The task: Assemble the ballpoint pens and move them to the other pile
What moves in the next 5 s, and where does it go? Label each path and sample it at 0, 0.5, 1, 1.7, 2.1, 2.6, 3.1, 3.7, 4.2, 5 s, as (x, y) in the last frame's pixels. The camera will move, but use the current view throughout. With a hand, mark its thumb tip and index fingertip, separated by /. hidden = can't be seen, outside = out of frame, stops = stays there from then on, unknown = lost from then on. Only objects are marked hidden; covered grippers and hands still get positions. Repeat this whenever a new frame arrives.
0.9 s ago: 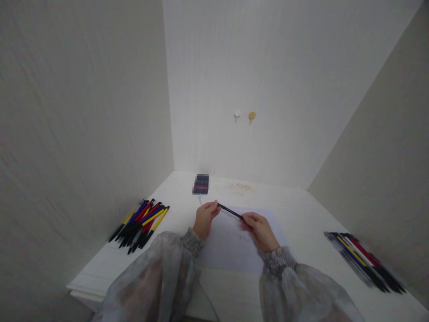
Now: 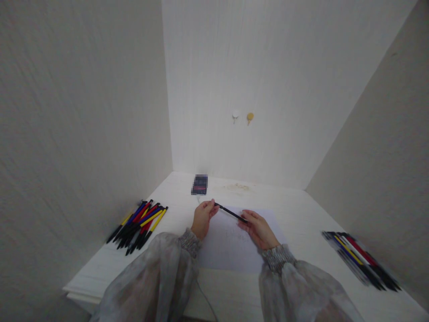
black pen barrel: (234, 215) (243, 213) (252, 215) (253, 221) (249, 216) (249, 216) (249, 216) (249, 216) (249, 216) (262, 220)
black pen tip section: (218, 205) (216, 205) (216, 206) (220, 209) (224, 212) (217, 226) (214, 231) hidden hidden hidden
thin pen ink refill: hidden (226, 208) (226, 211) (230, 217) (232, 222) (236, 221) (234, 225) (241, 224) (240, 229) (241, 230)
left hand: (215, 201)/(214, 204) (211, 199)/(211, 203) (212, 199)/(210, 203) (216, 202)/(215, 206) (223, 205)/(221, 209) (220, 216)/(216, 214) (229, 212)/(226, 220) (230, 223)/(224, 226) (229, 230)/(223, 229) (223, 216)/(218, 220)
right hand: (244, 214)/(243, 213) (250, 216)/(251, 214) (258, 217)/(256, 216) (259, 223)/(258, 225) (236, 226)/(233, 229) (240, 227)/(239, 231) (235, 227)/(235, 233) (242, 227)/(242, 233) (241, 226)/(244, 231) (267, 225)/(268, 226)

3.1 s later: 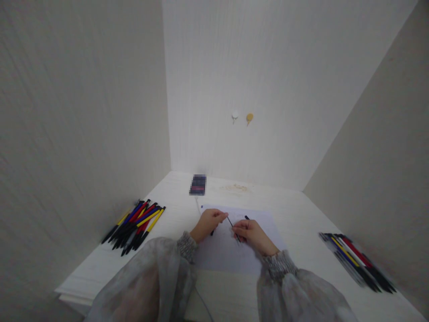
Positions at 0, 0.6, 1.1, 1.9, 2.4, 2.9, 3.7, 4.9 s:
black pen barrel: (247, 217) (247, 217) (247, 217) (261, 222) (265, 229) (265, 229) (265, 229) (267, 233)
black pen tip section: (212, 233) hidden hidden hidden (214, 217) hidden hidden (210, 231)
thin pen ink refill: (233, 226) (240, 225) (238, 230) (239, 232) (239, 232) (239, 232) (238, 229) (238, 233)
left hand: (227, 213)/(224, 221) (229, 224)/(222, 227) (227, 231)/(221, 230) (221, 217)/(216, 221) (217, 221)/(214, 219) (215, 220)/(213, 219) (225, 228)/(220, 229) (216, 217)/(208, 220)
right hand: (233, 228)/(233, 234) (240, 228)/(240, 234) (239, 228)/(242, 232) (265, 226)/(266, 227) (240, 215)/(236, 208) (250, 222)/(246, 225) (239, 233)/(241, 236) (265, 221)/(268, 222)

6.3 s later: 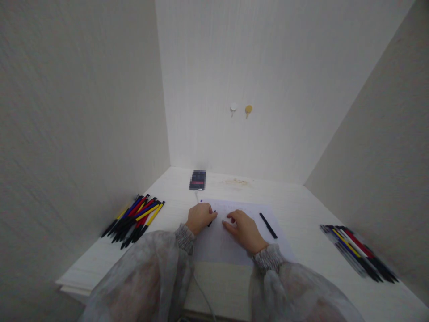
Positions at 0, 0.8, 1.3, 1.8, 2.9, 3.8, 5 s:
black pen tip section: (210, 223) (218, 200) (221, 200) (226, 206) (225, 218) (219, 215) (218, 214)
thin pen ink refill: (239, 227) (239, 227) (239, 227) (239, 227) (239, 227) (236, 224) (230, 218)
small metal pen spring: (224, 224) (224, 224) (229, 216) (235, 206) hidden hidden hidden
left hand: (216, 212)/(210, 215) (214, 199)/(212, 198) (218, 201)/(218, 202) (223, 205)/(222, 204) (230, 210)/(230, 212) (223, 205)/(222, 210) (223, 204)/(221, 209)
right hand: (226, 222)/(228, 219) (229, 225)/(228, 225) (233, 223)/(231, 224) (241, 208)/(238, 209) (232, 212)/(231, 214) (242, 230)/(242, 229) (236, 225)/(234, 226)

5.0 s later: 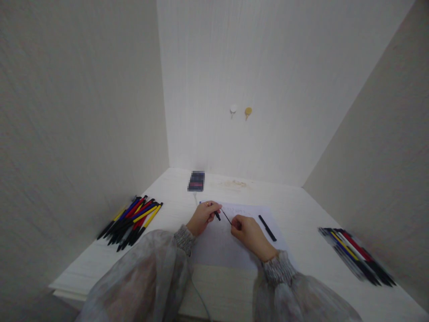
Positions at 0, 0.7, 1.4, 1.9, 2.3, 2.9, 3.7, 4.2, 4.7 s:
black pen barrel: (267, 228) (267, 228) (267, 228) (267, 228) (267, 228) (267, 228) (267, 228) (267, 228) (256, 222)
black pen tip section: (217, 216) (219, 206) (214, 202) (228, 211) (229, 217) (229, 218) (219, 208) (219, 217) (217, 216)
thin pen ink refill: (229, 220) (230, 214) (225, 213) (234, 214) (237, 215) (237, 214) (220, 198) (219, 201) (216, 199)
left hand: (222, 206)/(220, 210) (218, 200)/(219, 200) (212, 195)/(212, 196) (225, 207)/(224, 207) (231, 221)/(228, 217) (234, 223)/(235, 220) (228, 212)/(226, 211) (231, 210)/(233, 218) (229, 210)/(230, 213)
right hand: (235, 228)/(232, 228) (231, 220)/(230, 220) (232, 221)/(228, 223) (236, 215)/(232, 217) (242, 212)/(237, 205) (249, 210)/(246, 198) (254, 225)/(255, 226) (237, 213)/(231, 211) (242, 210)/(241, 201)

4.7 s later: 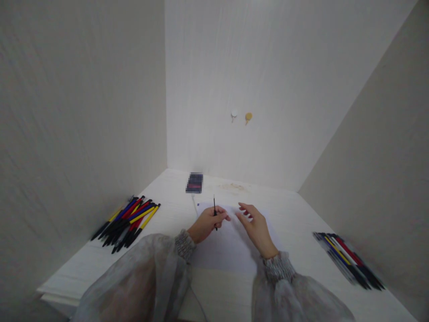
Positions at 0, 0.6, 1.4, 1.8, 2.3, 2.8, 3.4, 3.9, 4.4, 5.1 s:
black pen barrel: (255, 227) (245, 222) (236, 225) (241, 215) (242, 211) (239, 214) (229, 219) (231, 220) (232, 221) (229, 226)
black pen tip section: (215, 219) (213, 215) (214, 216) (215, 210) (216, 211) (217, 216) (218, 216) (218, 217) (220, 218) (209, 211)
thin pen ink refill: (214, 203) (211, 201) (213, 203) (218, 201) (224, 208) (224, 215) hidden hidden hidden hidden
left hand: (227, 213)/(227, 217) (227, 212)/(225, 212) (229, 216)/(228, 215) (225, 211)/(221, 206) (220, 212)/(218, 213) (219, 217)/(220, 215) (222, 220)/(221, 218) (222, 220)/(223, 213) (221, 219)/(224, 213) (220, 226)/(231, 217)
right hand: (239, 214)/(238, 205) (247, 223)/(246, 225) (237, 226)/(236, 227) (242, 214)/(240, 214) (244, 212)/(241, 210) (241, 216)/(238, 215) (236, 221)/(231, 220) (237, 224)/(234, 222) (235, 224)/(234, 224) (230, 223)/(228, 228)

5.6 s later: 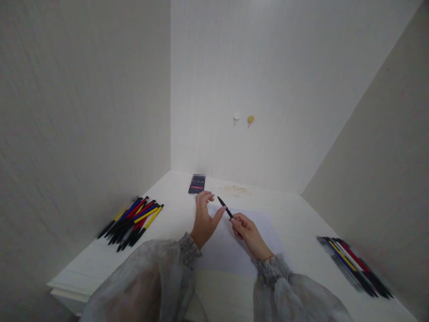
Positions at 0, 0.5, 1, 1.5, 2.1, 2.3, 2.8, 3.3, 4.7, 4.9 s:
black pen barrel: (231, 215) (233, 222) (230, 216) (230, 216) (235, 212) (236, 213) (238, 212) (241, 210) (276, 220) (273, 216)
black pen tip section: (221, 201) (223, 210) (220, 208) (218, 207) (221, 207) (221, 206) (222, 207) (223, 209) (260, 230) (254, 218)
left hand: (221, 208)/(214, 195) (221, 204)/(221, 205) (219, 204)/(219, 204) (217, 203)/(217, 204) (219, 204)/(219, 204) (220, 205)/(219, 204) (220, 205)/(221, 205) (224, 209)/(223, 207) (218, 224)/(216, 219) (218, 224)/(215, 218)
right hand: (232, 219)/(231, 222) (234, 218)/(229, 226) (233, 221)/(232, 218) (234, 220)/(235, 216) (244, 212)/(241, 217) (243, 213)/(243, 213) (247, 211)/(246, 209) (251, 208)/(248, 212) (291, 207)/(281, 210) (278, 203)/(273, 210)

